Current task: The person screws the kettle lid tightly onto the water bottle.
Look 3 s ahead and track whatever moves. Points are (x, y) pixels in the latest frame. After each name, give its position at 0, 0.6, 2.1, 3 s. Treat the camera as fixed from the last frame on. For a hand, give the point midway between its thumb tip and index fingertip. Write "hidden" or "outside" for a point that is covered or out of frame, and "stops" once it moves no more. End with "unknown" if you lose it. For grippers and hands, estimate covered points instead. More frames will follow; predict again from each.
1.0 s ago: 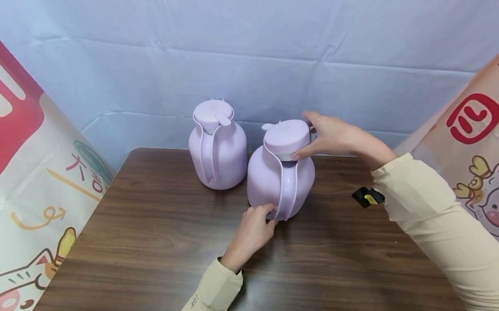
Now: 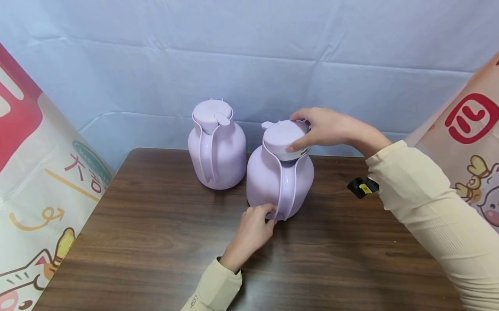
right hand: (295, 136) (298, 137) (305, 137) (308, 135)

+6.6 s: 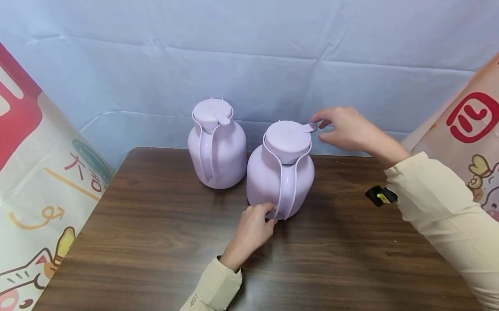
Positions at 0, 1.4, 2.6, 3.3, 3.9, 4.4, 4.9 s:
right hand: (321, 129) (324, 143) (307, 136) (307, 140) (308, 139) (306, 138) (309, 143)

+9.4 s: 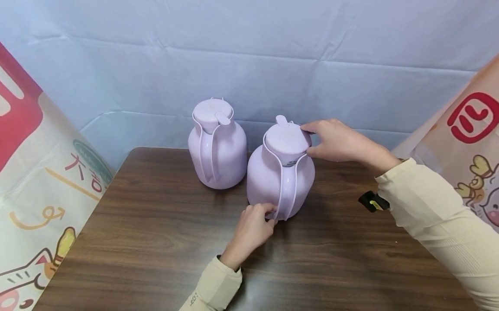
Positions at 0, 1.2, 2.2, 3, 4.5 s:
right hand: (310, 139) (315, 151) (311, 140) (317, 151) (314, 148)

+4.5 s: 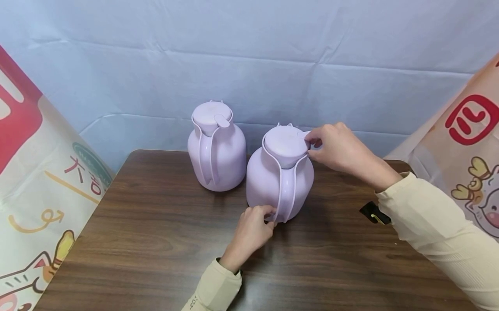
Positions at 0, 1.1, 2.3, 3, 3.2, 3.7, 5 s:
right hand: (313, 150) (322, 139) (320, 140) (317, 146) stops

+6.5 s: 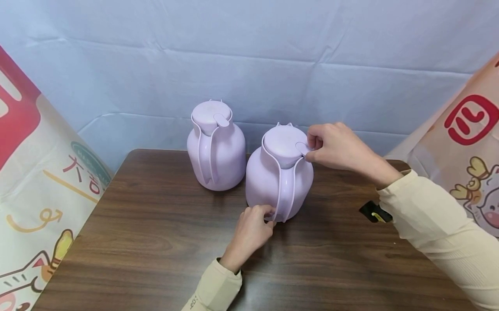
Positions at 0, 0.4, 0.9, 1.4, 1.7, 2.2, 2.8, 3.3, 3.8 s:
right hand: (316, 154) (315, 154) (313, 155) (310, 156) (309, 157) (308, 158) stops

